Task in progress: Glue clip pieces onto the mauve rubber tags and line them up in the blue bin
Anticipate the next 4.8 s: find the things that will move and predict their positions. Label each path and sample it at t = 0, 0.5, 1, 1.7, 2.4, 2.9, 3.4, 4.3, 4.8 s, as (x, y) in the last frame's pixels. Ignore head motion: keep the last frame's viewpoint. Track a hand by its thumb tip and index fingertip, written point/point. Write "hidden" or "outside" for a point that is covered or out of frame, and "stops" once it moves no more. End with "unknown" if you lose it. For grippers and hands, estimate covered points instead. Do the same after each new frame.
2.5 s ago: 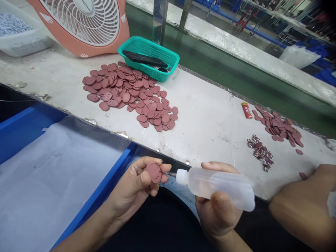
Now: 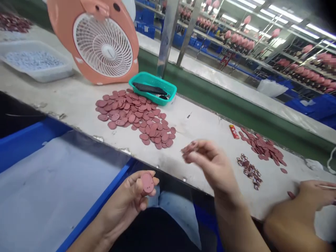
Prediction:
mauve rubber tag: (148, 183) (151, 194) (154, 192) (153, 191) (153, 188) (151, 187) (151, 195) (149, 190) (149, 189)
small red and white clip piece: (186, 152) (163, 187) (162, 190) (160, 189) (160, 186) (157, 190) (158, 201) (155, 194) (153, 194)
left hand: (144, 178)/(152, 175) (149, 191)/(157, 190) (153, 186)/(159, 192) (152, 185)/(161, 191) (152, 182)/(159, 188) (151, 184)/(155, 191) (153, 194)/(157, 192) (149, 184)/(156, 192) (150, 184)/(156, 193)
right hand: (190, 153)/(193, 148) (162, 197)/(160, 189) (162, 200)/(161, 196) (160, 198)/(161, 195) (161, 194)/(161, 191) (160, 196)/(157, 194) (161, 202)/(156, 199) (160, 199)/(152, 192) (157, 197)/(152, 194)

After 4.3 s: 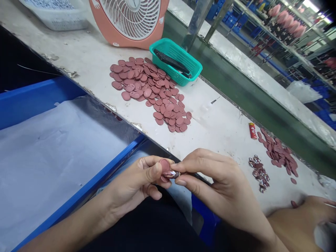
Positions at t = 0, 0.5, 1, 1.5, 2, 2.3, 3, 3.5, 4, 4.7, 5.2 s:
translucent glue bottle: (206, 108) (206, 108) (206, 108) (206, 108) (206, 108) (206, 108) (206, 108) (206, 108) (199, 107) (191, 144) (187, 149)
mauve rubber tag: (164, 169) (163, 168) (147, 143) (114, 140) (114, 123) (116, 121) hidden hidden hidden hidden hidden
small red and white clip piece: (172, 174) (168, 173) (148, 151) (106, 147) (110, 124) hidden hidden hidden hidden hidden hidden
mauve rubber tag: hidden hidden hidden hidden hidden hidden hidden hidden (148, 119) (162, 162) (157, 151)
left hand: (166, 163)/(170, 172) (166, 163)/(169, 173) (137, 154)/(136, 154) (113, 147)/(113, 151) (117, 122)/(115, 122) (121, 123)/(118, 121) (120, 121)/(116, 119) (154, 127)/(161, 118) (148, 121)/(151, 122) (165, 154)/(163, 159) (158, 153)/(159, 145)
right hand: (177, 180)/(171, 171) (173, 178)/(169, 174) (155, 155)/(149, 149) (116, 151)/(109, 146) (148, 158)/(141, 154) (157, 157)/(152, 153) (169, 155)/(164, 151) (194, 115)/(199, 112) (190, 107)/(191, 106) (162, 159)/(173, 149) (183, 152)/(185, 144)

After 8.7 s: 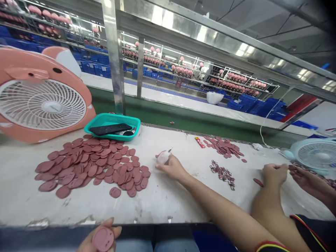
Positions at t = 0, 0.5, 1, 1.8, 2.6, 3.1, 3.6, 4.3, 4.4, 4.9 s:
small red and white clip piece: (172, 122) (177, 122) (185, 117) hidden outside outside hidden outside outside outside
right hand: (155, 166)/(157, 157) (174, 118)/(175, 117) (184, 118)/(183, 118) outside outside outside outside outside outside outside

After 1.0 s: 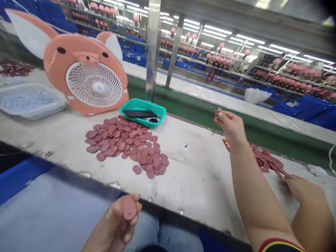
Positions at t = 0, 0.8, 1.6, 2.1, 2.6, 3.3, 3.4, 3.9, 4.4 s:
mauve rubber tag: hidden outside (127, 247) outside outside (122, 251) (124, 249) (119, 237) (109, 216)
small red and white clip piece: (218, 111) hidden hidden hidden hidden hidden hidden hidden outside
right hand: (216, 112)/(214, 112) outside/(128, 251) outside outside outside outside outside (129, 246)/(117, 242) (110, 231)/(104, 224)

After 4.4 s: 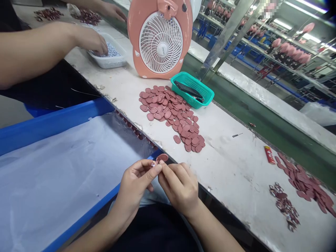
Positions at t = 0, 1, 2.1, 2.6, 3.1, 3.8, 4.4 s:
translucent glue bottle: (227, 139) (227, 139) (199, 164) (200, 169) (267, 213) (250, 215) (250, 213)
mauve rubber tag: (177, 139) (177, 139) (180, 177) (172, 168) (179, 175) (183, 179) (182, 177)
left hand: (163, 165)/(157, 168) (143, 141)/(140, 139) (175, 176)/(184, 181) (177, 170)/(176, 157) (181, 172)/(183, 163) (188, 176)/(189, 167) (186, 176)/(187, 166)
right hand: (160, 169)/(159, 163) (188, 177)/(186, 172) (194, 166)/(191, 167) (193, 174)/(194, 166) (276, 224)/(243, 188) (244, 218)/(238, 195) (245, 218)/(236, 193)

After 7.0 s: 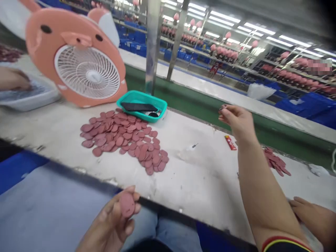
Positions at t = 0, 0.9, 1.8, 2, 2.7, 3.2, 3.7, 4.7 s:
mauve rubber tag: hidden outside outside outside outside outside outside (95, 200)
small red and white clip piece: (223, 109) outside outside outside outside outside outside (83, 209)
right hand: (220, 109)/(219, 109) outside outside outside outside outside outside outside/(84, 248)

